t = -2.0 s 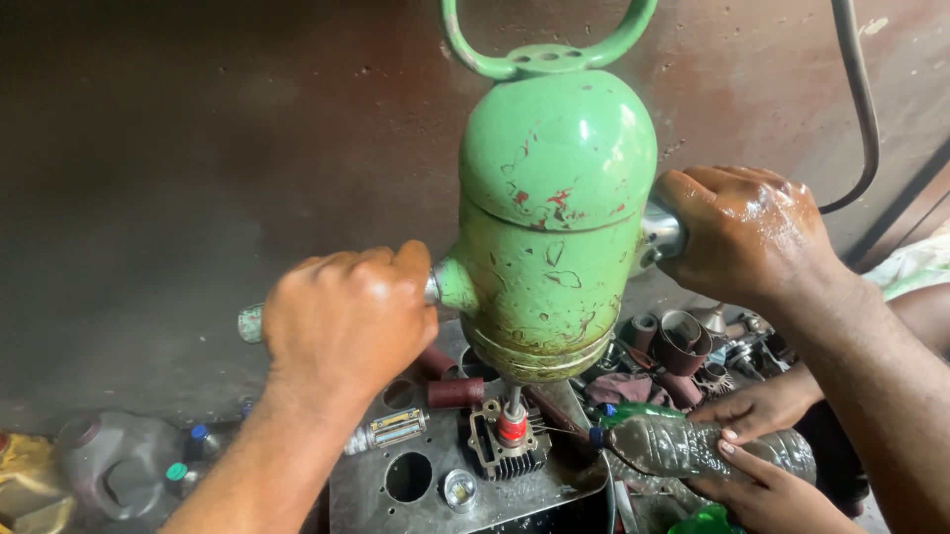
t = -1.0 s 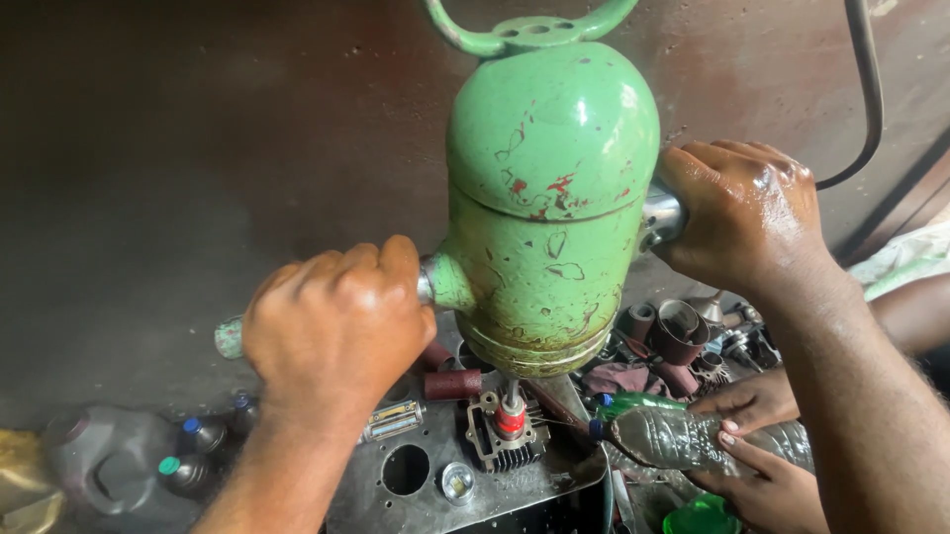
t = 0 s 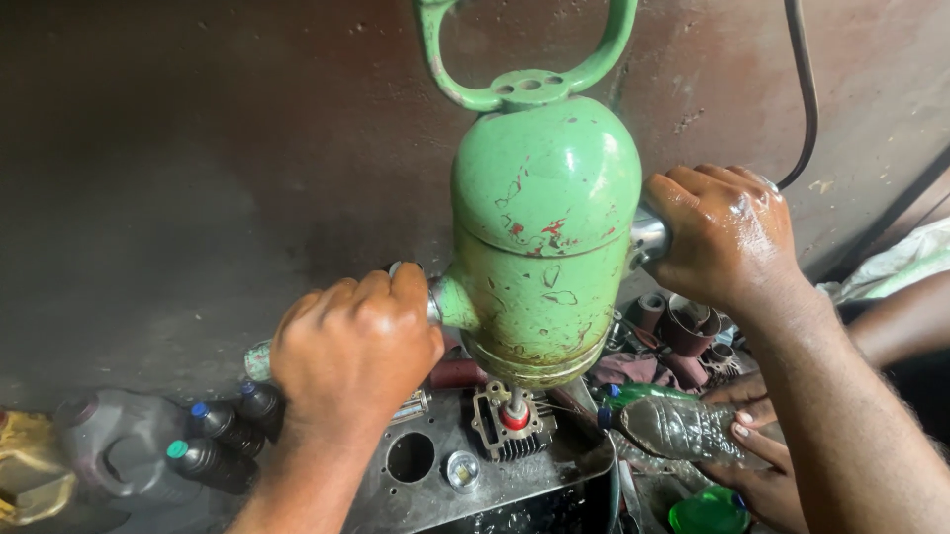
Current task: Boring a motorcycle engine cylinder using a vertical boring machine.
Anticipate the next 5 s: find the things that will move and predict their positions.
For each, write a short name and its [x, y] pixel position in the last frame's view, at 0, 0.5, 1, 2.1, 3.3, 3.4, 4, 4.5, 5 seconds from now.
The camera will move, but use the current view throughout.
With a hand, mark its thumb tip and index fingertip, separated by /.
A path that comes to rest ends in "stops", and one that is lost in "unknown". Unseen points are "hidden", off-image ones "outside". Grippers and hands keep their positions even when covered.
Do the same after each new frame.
green boring machine with side handles: [540, 252] [541, 270] [537, 292] [560, 183] [541, 217] [545, 225] [536, 262] [538, 269] [537, 213]
red honing tool with abrasive sleeve: [514, 415] [514, 420] [512, 423] [513, 388] [507, 404] [509, 406] [506, 415] [504, 403] [505, 393]
left hand: [395, 315]/[395, 322] [400, 320]/[402, 332] [406, 315]/[404, 319] [406, 261]/[390, 240] [390, 281]/[394, 290] [387, 287]/[394, 297] [392, 311]/[397, 327] [396, 312]/[399, 316] [407, 287]/[389, 274]
right hand: [656, 233]/[653, 202] [657, 245]/[655, 222] [654, 266]/[653, 239] [687, 193]/[675, 147] [666, 212]/[656, 177] [661, 224]/[654, 182] [656, 244]/[653, 217] [657, 247]/[647, 216] [665, 216]/[648, 160]

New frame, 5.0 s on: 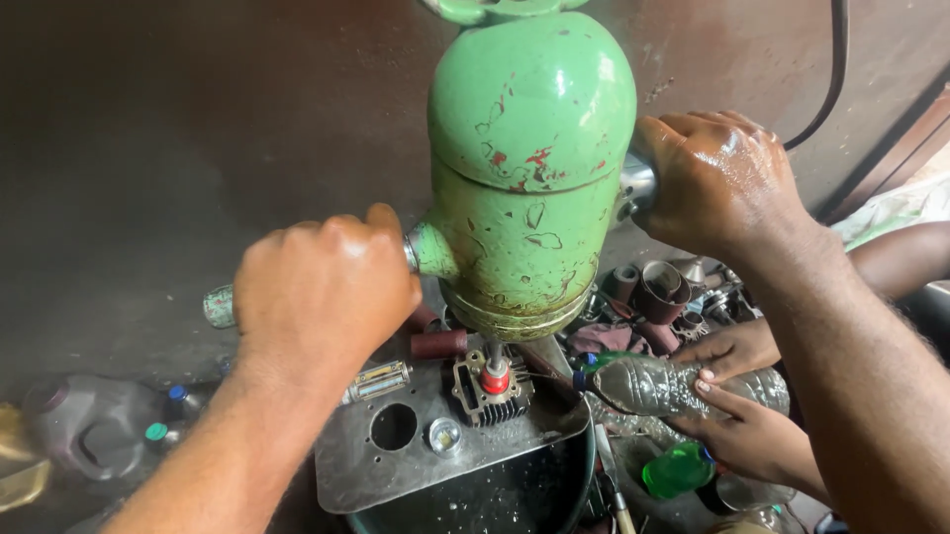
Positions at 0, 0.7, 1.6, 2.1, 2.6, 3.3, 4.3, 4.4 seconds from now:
green boring machine with side handles: [527, 190] [541, 168] [522, 251] [512, 295] [530, 288] [543, 204] [496, 234] [502, 235]
red honing tool with abrasive sleeve: [494, 380] [496, 377] [487, 414] [480, 447] [487, 433] [496, 411] stops
left hand: [389, 269]/[369, 255] [367, 243]/[355, 229] [350, 303]/[355, 308] [339, 340]/[339, 343] [378, 309]/[374, 341] [376, 268]/[361, 239] [333, 255]/[338, 259] [337, 259]/[341, 263]
right hand: [661, 194]/[644, 135] [679, 174]/[676, 144] [664, 224]/[652, 199] [652, 262]/[654, 237] [656, 253]/[645, 215] [696, 202]/[686, 166] [679, 236]/[664, 210] [674, 242]/[662, 212]

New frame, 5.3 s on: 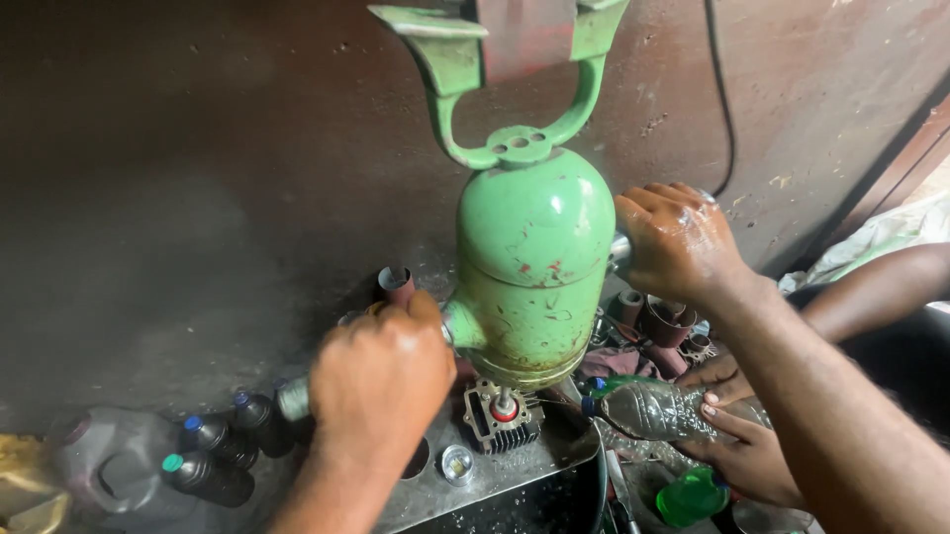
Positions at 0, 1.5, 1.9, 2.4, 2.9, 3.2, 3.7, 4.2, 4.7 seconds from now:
green boring machine with side handles: [531, 285] [513, 249] [515, 267] [539, 282] [530, 230] [528, 220] [545, 221] [545, 221] [488, 234]
red honing tool with abrasive sleeve: [505, 408] [498, 398] [497, 397] [495, 394] [488, 381] [489, 377] [500, 378] [504, 382] [495, 406]
left hand: [413, 306]/[410, 335] [370, 285]/[373, 293] [385, 309]/[385, 314] [417, 320]/[420, 345] [393, 287]/[380, 269] [384, 283]/[379, 277] [399, 278]/[407, 301] [402, 282]/[409, 304] [389, 182]/[393, 155]
right hand: [621, 251]/[617, 223] [648, 233]/[641, 216] [635, 244]/[631, 222] [615, 238]/[611, 204] [646, 223]/[640, 187] [639, 204]/[639, 179] [626, 218]/[635, 180] [614, 229]/[618, 172] [583, 425]/[629, 288]

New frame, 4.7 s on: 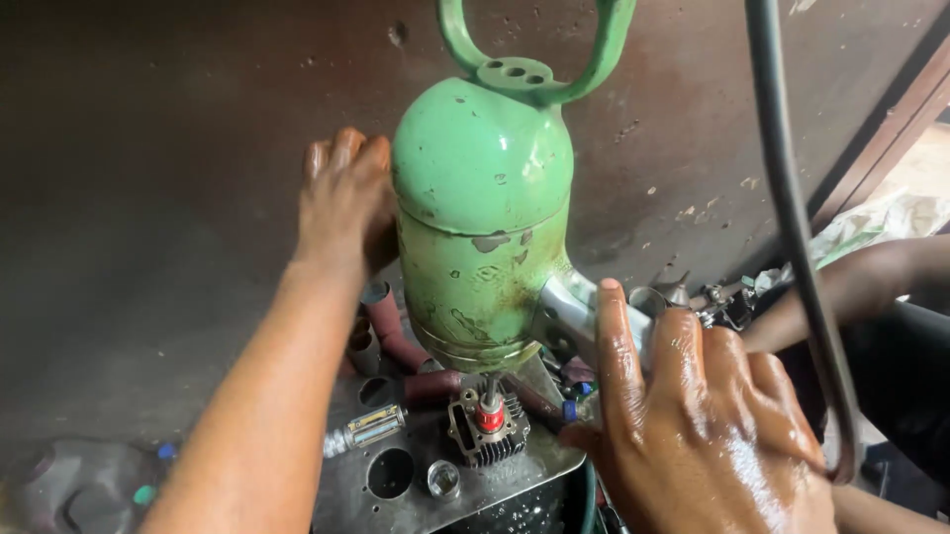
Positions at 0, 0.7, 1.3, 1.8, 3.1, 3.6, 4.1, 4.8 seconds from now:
green boring machine with side handles: [481, 234] [489, 76] [471, 94] stops
red honing tool with abrasive sleeve: [490, 417] hidden hidden [507, 393] [388, 463] stops
dark bottle with blue cap: hidden hidden [503, 295] [528, 326] [610, 442] [654, 468] [645, 427] [624, 406]
left hand: [378, 183]/[382, 155] [511, 281]/[354, 111] [479, 326]/[474, 311] [519, 423]/[494, 387] [491, 406]/[503, 398] [498, 420]/[503, 424] [502, 410]/[507, 409] [551, 441]/[529, 382]
right hand: [584, 437]/[631, 289] [495, 394]/[473, 368] [479, 366]/[461, 346] [556, 321]/[532, 296] [635, 477]/[630, 410] [639, 477]/[633, 406] [644, 460]/[636, 396] [634, 427]/[620, 389]

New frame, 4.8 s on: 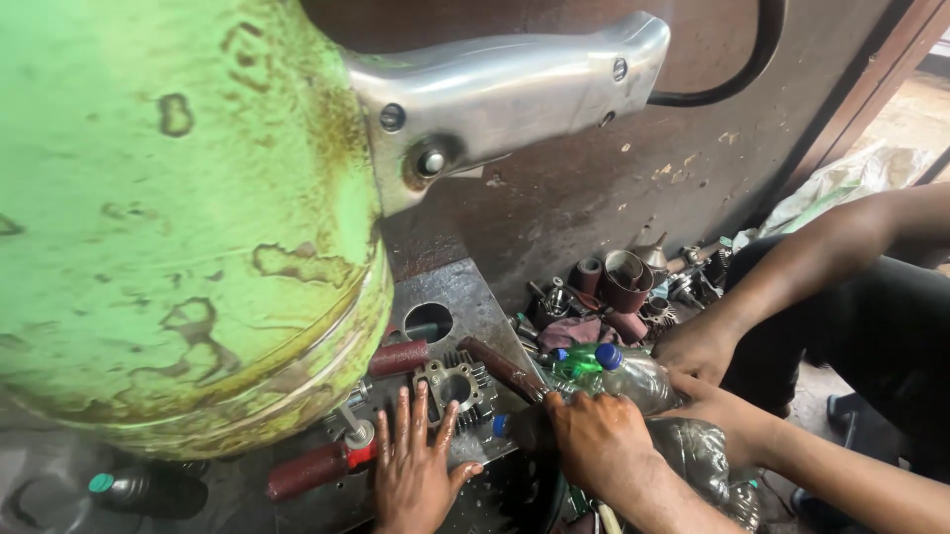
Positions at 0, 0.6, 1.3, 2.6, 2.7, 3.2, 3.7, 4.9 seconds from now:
dark bottle with blue cap: [536, 430] [545, 485] [548, 475] [529, 412] [526, 426] [540, 453] [539, 424] [470, 275]
small silver piston: hidden hidden [390, 499] [446, 389] [441, 397] [436, 420] [449, 382] hidden
left hand: [480, 464]/[450, 397] [458, 450]/[417, 431] [422, 526]/[374, 487] [444, 383]/[444, 384] [436, 391]/[443, 382] [463, 395]/[445, 400] [455, 391]/[460, 368] [452, 399]/[442, 350]
right hand: [575, 442]/[559, 397] [573, 482]/[564, 421] [580, 518]/[570, 429] [573, 440]/[550, 380] [575, 445]/[547, 382] [572, 475]/[561, 414] [558, 480]/[562, 388] [451, 297]/[487, 242]

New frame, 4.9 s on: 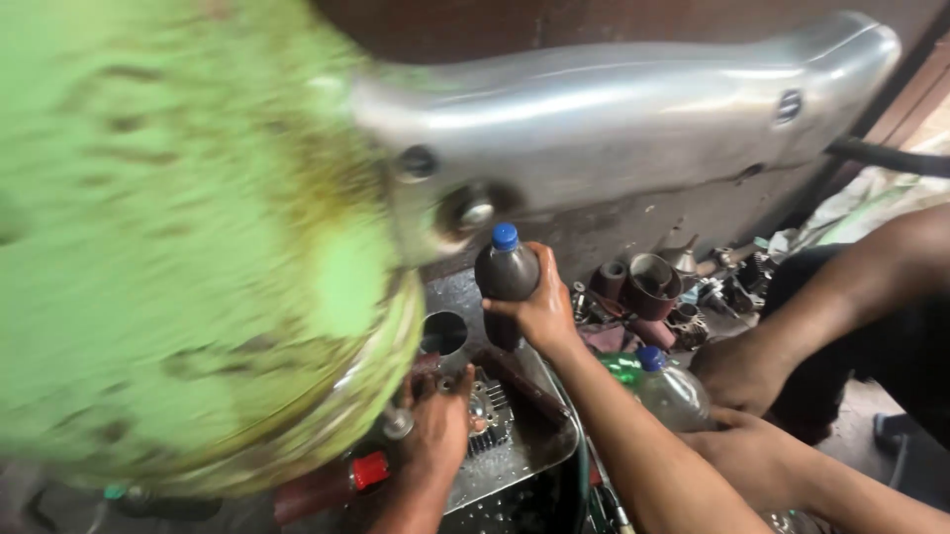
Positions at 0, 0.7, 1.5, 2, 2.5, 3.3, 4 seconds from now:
dark bottle with blue cap: [506, 286] [482, 321] stops
left hand: [481, 419]/[469, 364] [441, 444]/[436, 395] [460, 445]/[450, 381] [440, 373]/[422, 348] [415, 432]/[381, 422] [470, 453]/[441, 425] [483, 418]/[441, 389]
right hand: [483, 310]/[524, 249] [478, 439]/[491, 400] [486, 430]/[494, 391] [491, 392]/[505, 368] [538, 446]/[546, 416] [422, 446]/[415, 395] [411, 373]/[394, 328]

